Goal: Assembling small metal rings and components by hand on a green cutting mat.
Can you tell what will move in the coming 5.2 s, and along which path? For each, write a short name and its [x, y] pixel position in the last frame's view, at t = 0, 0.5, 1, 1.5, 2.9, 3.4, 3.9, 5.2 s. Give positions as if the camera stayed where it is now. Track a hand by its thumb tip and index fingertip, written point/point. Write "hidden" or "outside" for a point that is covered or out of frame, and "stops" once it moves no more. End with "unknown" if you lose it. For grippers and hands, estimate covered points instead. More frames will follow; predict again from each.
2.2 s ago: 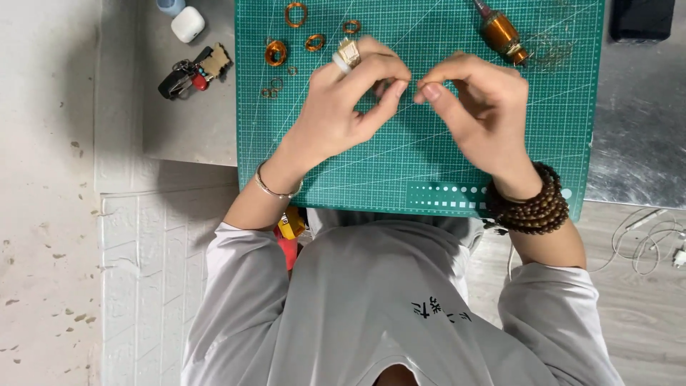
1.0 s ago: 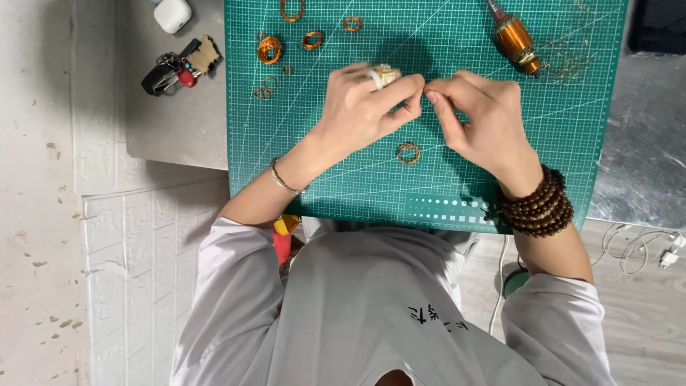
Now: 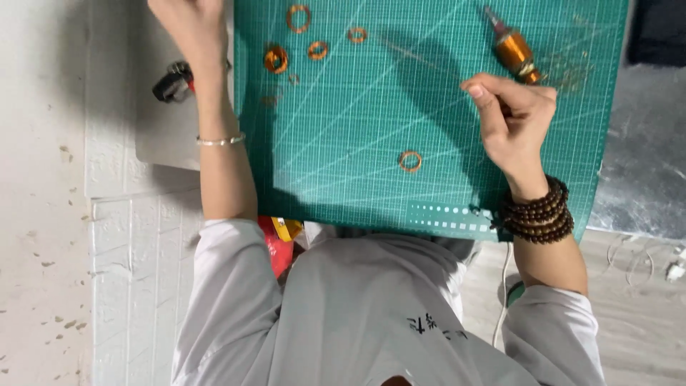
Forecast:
copper wire ring with a loose strand: [411, 162] [443, 136] [461, 110] [464, 105] hidden hidden [496, 86] [483, 119]
left hand: outside outside [439, 99]/[444, 86] [422, 95]/[421, 97] [372, 131]/[367, 142] [350, 112]/[337, 129] [252, 62]/[246, 80] [489, 110]/[491, 123]
right hand: [473, 83]/[463, 85] [596, 47]/[567, 51] [446, 89]/[441, 88] [465, 79]/[462, 79] [462, 80]/[458, 87] [452, 90]/[449, 95] [512, 56]/[509, 64] [563, 85]/[544, 91]

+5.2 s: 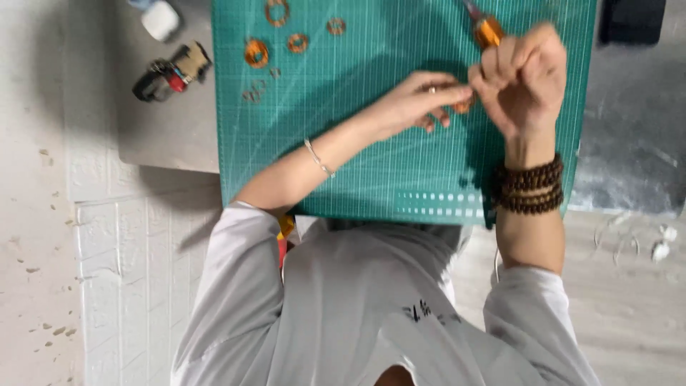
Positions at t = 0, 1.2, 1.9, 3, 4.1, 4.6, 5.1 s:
copper wire ring with a loose strand: [462, 104] [418, 21] [428, 34] [423, 30] [418, 50] [415, 56] [410, 57]
left hand: [469, 96]/[471, 109] [412, 29]/[426, 37] [417, 47]/[434, 47] [421, 51]/[428, 41] [431, 62]/[421, 60] [434, 67]/[425, 58] [431, 60]/[417, 57]
right hand: [534, 66]/[518, 73] [451, 69]/[457, 40] [455, 54]/[447, 66] [500, 40]/[485, 71] [436, 77]/[436, 70] [443, 74]/[439, 73] [439, 60]/[446, 55]

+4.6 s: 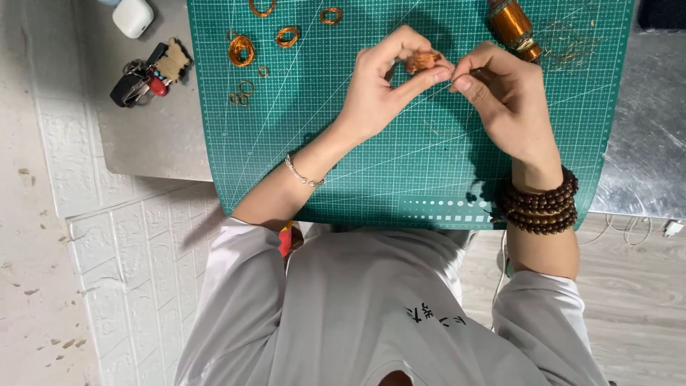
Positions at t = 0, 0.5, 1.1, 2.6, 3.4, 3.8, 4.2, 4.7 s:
copper wire ring with a loose strand: [423, 61] [417, 64] [424, 79] [429, 85] [431, 84] [415, 67] [431, 54] [428, 50]
left hand: [446, 75]/[435, 64] [442, 68]/[426, 64] [443, 70]/[432, 75] [444, 79]/[435, 85] [443, 84]/[435, 90] [431, 68]/[425, 74] [438, 62]/[440, 50] [441, 64]/[452, 52]
right hand: [455, 79]/[451, 78] [452, 64]/[460, 58] [451, 62]/[448, 63] [453, 70]/[451, 74] [458, 86]/[467, 105] [460, 95]/[464, 113] [450, 64]/[446, 40] [443, 68]/[438, 31]

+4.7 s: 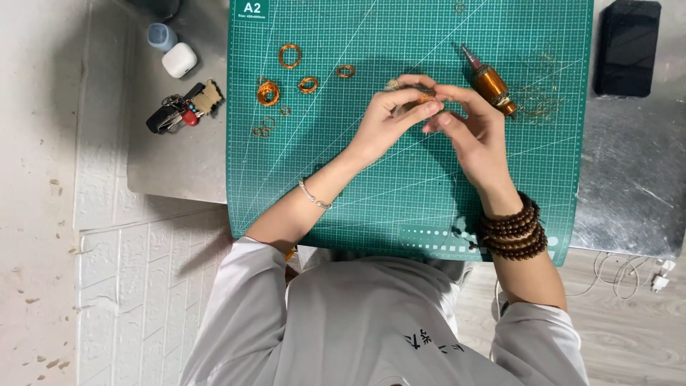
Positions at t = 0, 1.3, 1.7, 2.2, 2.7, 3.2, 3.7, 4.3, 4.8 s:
copper wire ring with a loose strand: [426, 100] [434, 112] [436, 116] [434, 109] [415, 94] [432, 109] [434, 119] [439, 123] [431, 114]
left hand: [436, 111]/[444, 103] [429, 119]/[434, 119] [432, 118]/[436, 128] [430, 107]/[445, 116] [423, 98]/[437, 80] [425, 105]/[437, 128] [427, 118]/[442, 131] [434, 127]/[457, 133] [428, 124]/[451, 121]
right hand: [438, 113]/[434, 86] [433, 118]/[434, 120] [437, 122]/[434, 129] [437, 115]/[429, 112] [429, 125]/[417, 116] [433, 122]/[426, 125] [435, 122]/[428, 125] [437, 125]/[431, 134] [461, 111]/[454, 118]

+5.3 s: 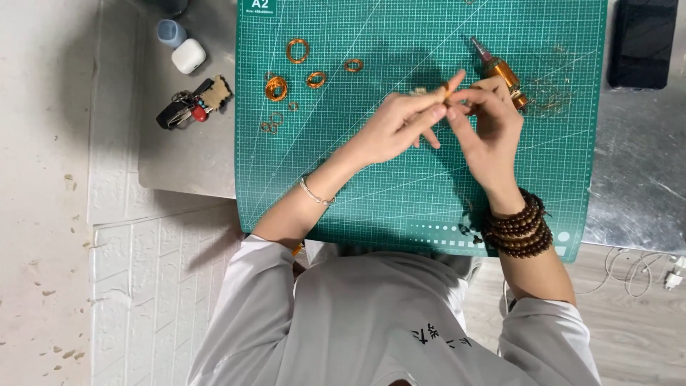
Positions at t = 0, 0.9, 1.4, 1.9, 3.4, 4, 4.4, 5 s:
copper wire ring with a loose strand: [446, 94] [439, 101] [436, 97] [435, 100] [441, 113] [435, 83] [432, 77] [443, 81]
left hand: [440, 113]/[458, 92] [447, 111]/[460, 99] [440, 99]/[457, 96] [436, 105]/[456, 98] [440, 114]/[453, 127] [417, 83]/[440, 79] [417, 79]/[436, 90] [432, 108]/[451, 69]
right hand: [451, 106]/[451, 97] [439, 118]/[431, 120] [434, 118]/[429, 113] [442, 106]/[440, 91] [452, 108]/[448, 123] [440, 118]/[429, 119] [423, 131]/[417, 128] [429, 123]/[416, 123]

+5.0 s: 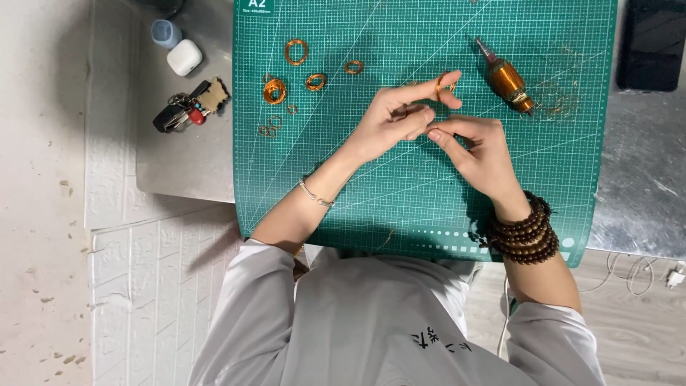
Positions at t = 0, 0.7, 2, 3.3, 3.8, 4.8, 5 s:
copper wire ring with a loose strand: [445, 87] [444, 104] [428, 79] [448, 118] [432, 81] [416, 64] [412, 61]
left hand: [434, 114]/[453, 75] [445, 121]/[458, 97] [428, 89]/[439, 73] [437, 122]/[457, 122] [422, 90]/[443, 69] [414, 81]/[427, 67] [399, 73]/[420, 51]
right hand: [430, 131]/[416, 130] [436, 116]/[428, 127] [438, 127]/[425, 134] [485, 99]/[475, 118] [434, 128]/[421, 140] [442, 131]/[440, 149] [428, 135]/[424, 152]

